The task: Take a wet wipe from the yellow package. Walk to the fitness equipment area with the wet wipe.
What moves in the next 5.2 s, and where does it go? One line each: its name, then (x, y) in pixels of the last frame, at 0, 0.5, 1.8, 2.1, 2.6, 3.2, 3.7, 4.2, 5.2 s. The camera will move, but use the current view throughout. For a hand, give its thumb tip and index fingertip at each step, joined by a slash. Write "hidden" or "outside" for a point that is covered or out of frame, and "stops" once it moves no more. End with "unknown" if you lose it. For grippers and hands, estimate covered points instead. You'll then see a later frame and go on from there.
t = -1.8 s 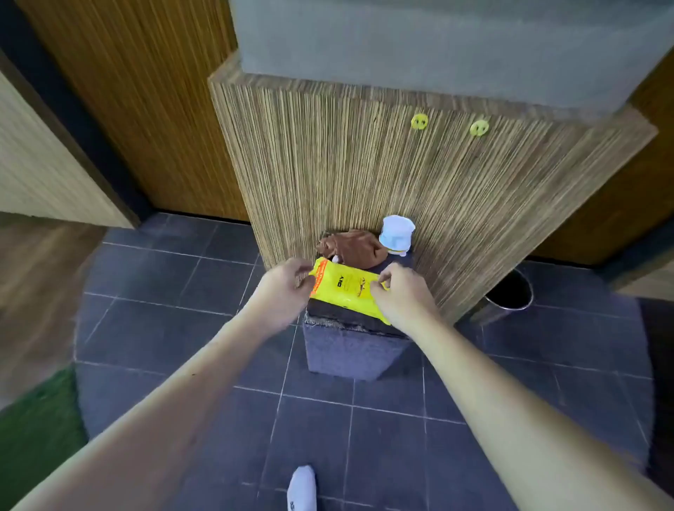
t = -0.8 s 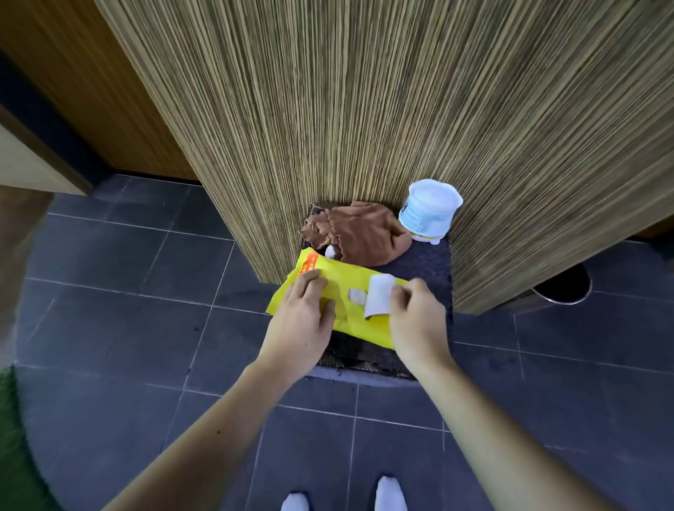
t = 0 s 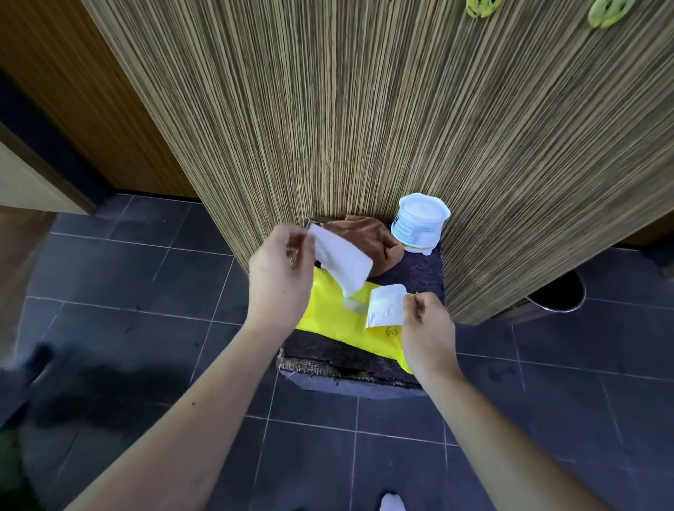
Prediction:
white wet wipe: (342, 259) (317, 260) hidden hidden hidden hidden hidden outside hidden
right hand: (412, 296)/(406, 308) (328, 339)/(337, 297) unknown

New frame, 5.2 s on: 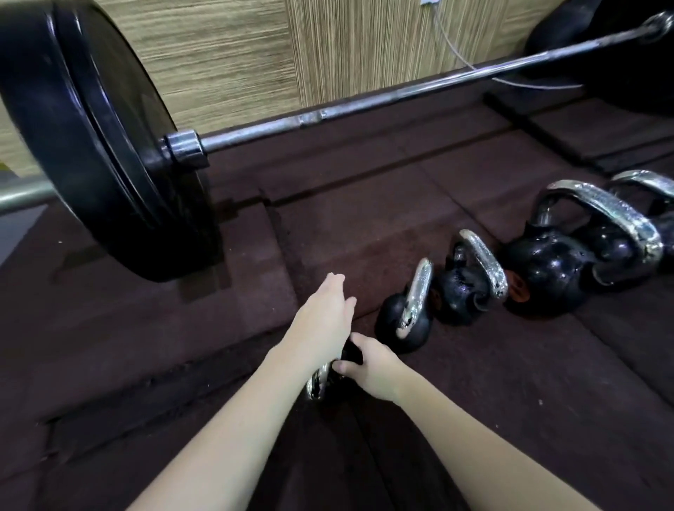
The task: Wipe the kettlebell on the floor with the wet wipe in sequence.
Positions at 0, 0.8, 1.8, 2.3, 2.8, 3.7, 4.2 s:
white wet wipe: hidden hidden (343, 311) (335, 311) (323, 377) (332, 359) (400, 241)
left hand: (350, 298)/(342, 277) (352, 285)/(354, 280) (337, 311)/(342, 308) (341, 311)/(330, 309) (330, 373)/(303, 338) (336, 371)/(319, 326) (403, 247)/(393, 205)
right hand: (338, 367)/(343, 344) (336, 364)/(341, 336) (338, 363)/(340, 340) (338, 364)/(340, 341) (337, 363)/(344, 336) (360, 375)/(366, 340) (426, 322)/(433, 301)

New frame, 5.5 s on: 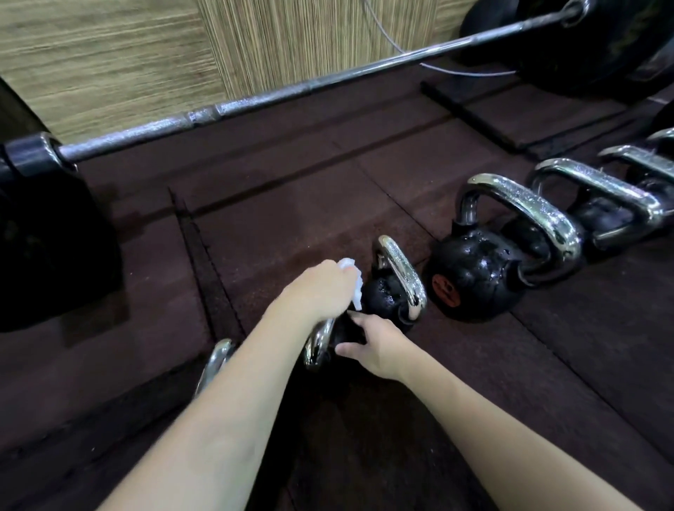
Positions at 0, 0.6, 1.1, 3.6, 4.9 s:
white wet wipe: (352, 280) (348, 289) (314, 373) (394, 238) (395, 244)
left hand: (345, 278)/(349, 291) (347, 283)/(354, 288) (328, 375)/(324, 338) (399, 230)/(370, 226) (402, 236)/(370, 219)
right hand: (336, 349)/(347, 317) (339, 348)/(347, 316) (339, 347)/(352, 308) (407, 322)/(407, 267) (394, 330)/(404, 278)

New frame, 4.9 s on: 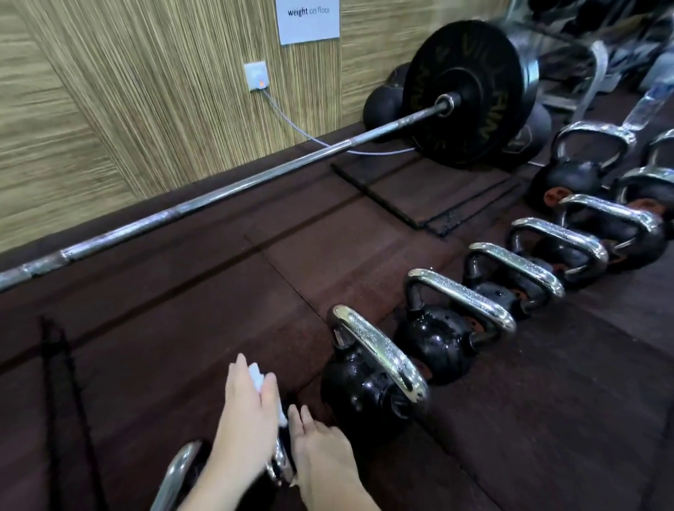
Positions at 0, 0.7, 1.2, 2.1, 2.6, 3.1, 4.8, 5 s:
white wet wipe: (263, 386) (264, 398) (276, 462) (373, 320) (357, 311) (409, 390) (374, 323) (385, 349)
left hand: (267, 379)/(238, 357) (262, 383)/(238, 369) (280, 433)/(247, 408) (383, 313)/(374, 296) (351, 294)/(352, 316) (406, 354)/(387, 364) (384, 304)/(383, 321) (404, 347)/(386, 340)
right hand: (276, 485)/(293, 406) (285, 464)/(295, 395) (293, 463)/(293, 399) (412, 405)/(401, 364) (413, 385)/(383, 336) (412, 386)/(384, 346) (421, 388)/(385, 329) (417, 389)/(384, 330)

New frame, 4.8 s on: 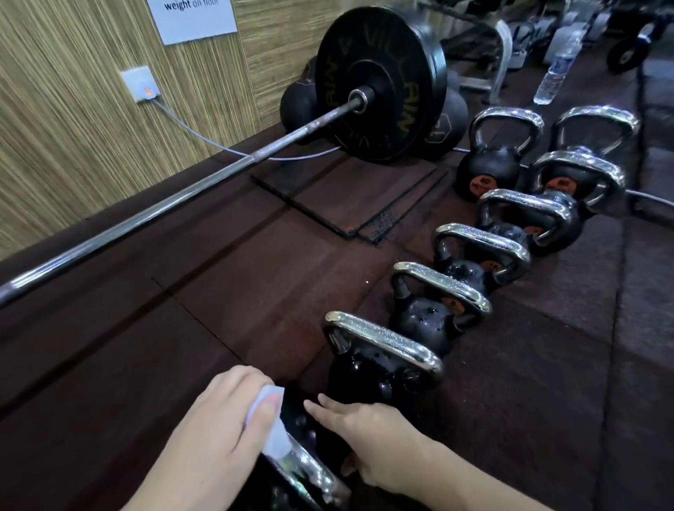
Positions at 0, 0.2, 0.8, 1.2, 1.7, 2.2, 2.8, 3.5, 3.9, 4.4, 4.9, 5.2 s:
white wet wipe: (269, 419) (290, 445) (365, 376) (403, 342) (360, 308) (433, 361) (422, 358) (357, 321) (383, 326) (413, 242) (460, 289) (439, 276)
left hand: (276, 396)/(285, 405) (309, 443)/(295, 425) unknown
right hand: (353, 457)/(304, 393) (349, 458)/(304, 393) (363, 455)/(339, 390) (413, 410)/(400, 342) (395, 409)/(391, 335) (398, 386)/(391, 354) (420, 371)/(408, 355) (391, 392)/(389, 338) (395, 408)/(392, 331) (447, 349)/(457, 314) (438, 341)/(447, 312) (440, 344)/(445, 308)

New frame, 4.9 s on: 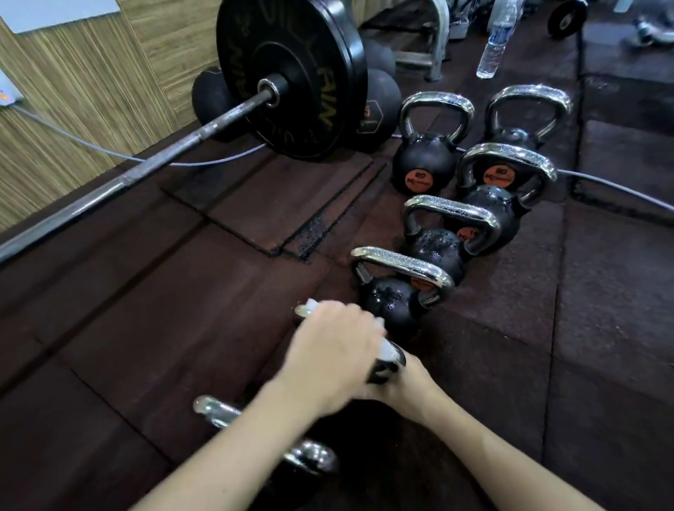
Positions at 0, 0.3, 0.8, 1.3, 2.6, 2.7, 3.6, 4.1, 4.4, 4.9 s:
white wet wipe: (369, 335) (342, 323) (337, 312) (395, 356) (383, 225) (396, 252) (379, 250) (444, 291) (377, 242) (458, 290)
left hand: (353, 343)/(354, 340) (339, 321)/(342, 332) (327, 307)/(324, 326) (382, 341)/(377, 345) (380, 213)/(385, 211) (394, 236)/(390, 231) (372, 243)/(365, 262) (427, 293)/(434, 276) (372, 237)/(374, 255) (453, 288)/(446, 290)
right hand: (355, 393)/(371, 346) (355, 398)/(368, 342) (353, 400)/(368, 338) (359, 384)/(363, 348) (422, 325)/(417, 286) (420, 325)/(417, 292) (411, 318)/(421, 306) (415, 311)/(427, 309) (411, 315)/(425, 304) (424, 307)/(428, 315)

